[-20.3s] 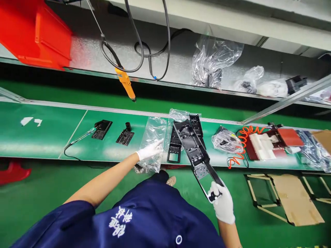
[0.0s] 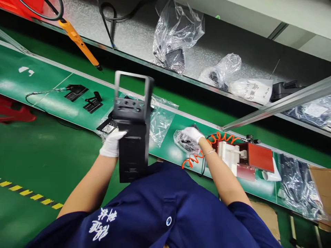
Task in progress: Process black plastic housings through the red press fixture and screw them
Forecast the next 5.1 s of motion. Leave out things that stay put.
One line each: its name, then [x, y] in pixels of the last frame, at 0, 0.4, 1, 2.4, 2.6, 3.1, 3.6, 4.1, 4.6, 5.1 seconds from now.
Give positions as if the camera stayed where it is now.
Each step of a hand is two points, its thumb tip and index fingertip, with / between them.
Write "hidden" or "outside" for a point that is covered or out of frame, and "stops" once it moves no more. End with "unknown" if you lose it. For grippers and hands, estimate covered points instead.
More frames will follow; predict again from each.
long black plastic housing: [150, 133] [117, 129] [146, 125] [177, 134] [177, 133] [178, 132] [178, 133] [179, 131] stops
small black plastic insert: hidden hidden hidden [183, 164] [186, 163] [187, 161] [185, 162] [187, 161] [188, 163] [190, 160]
right hand: [180, 121]/[181, 130] [181, 139]/[186, 140] [191, 137]/[192, 139] [187, 170]/[183, 165] [195, 170]/[189, 163] [187, 166]/[189, 158] [189, 162]/[189, 161] [187, 177]/[190, 165] [193, 167]/[192, 162] [196, 162]/[192, 156]

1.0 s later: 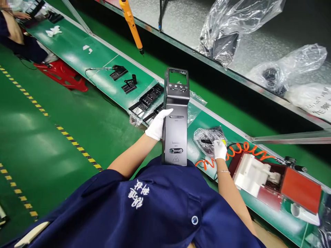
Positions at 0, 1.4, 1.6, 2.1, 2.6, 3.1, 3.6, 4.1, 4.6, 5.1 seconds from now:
long black plastic housing: [176, 117] [207, 134] [206, 133] [208, 133] [207, 133] [209, 132] [212, 133] [211, 132] [216, 133] [216, 133]
small black plastic insert: hidden [207, 168] [212, 169] [211, 166] [209, 166] [212, 166] [213, 168] [214, 166] [213, 168] [212, 169]
left hand: [173, 110]/[176, 109] [205, 123]/[211, 126] [204, 123]/[211, 126] [207, 123]/[211, 126] [206, 124]/[210, 127] [207, 123]/[213, 126] [210, 124]/[215, 126] [210, 123]/[214, 126] [215, 124]/[221, 128] unknown
right hand: [214, 139]/[214, 142] [210, 175]/[207, 168] [220, 180]/[216, 171] [211, 171]/[213, 163] [214, 168]/[213, 166] [210, 183]/[214, 171] [217, 174]/[217, 169] [221, 170]/[216, 162] [215, 172]/[215, 167] [213, 174]/[213, 171]

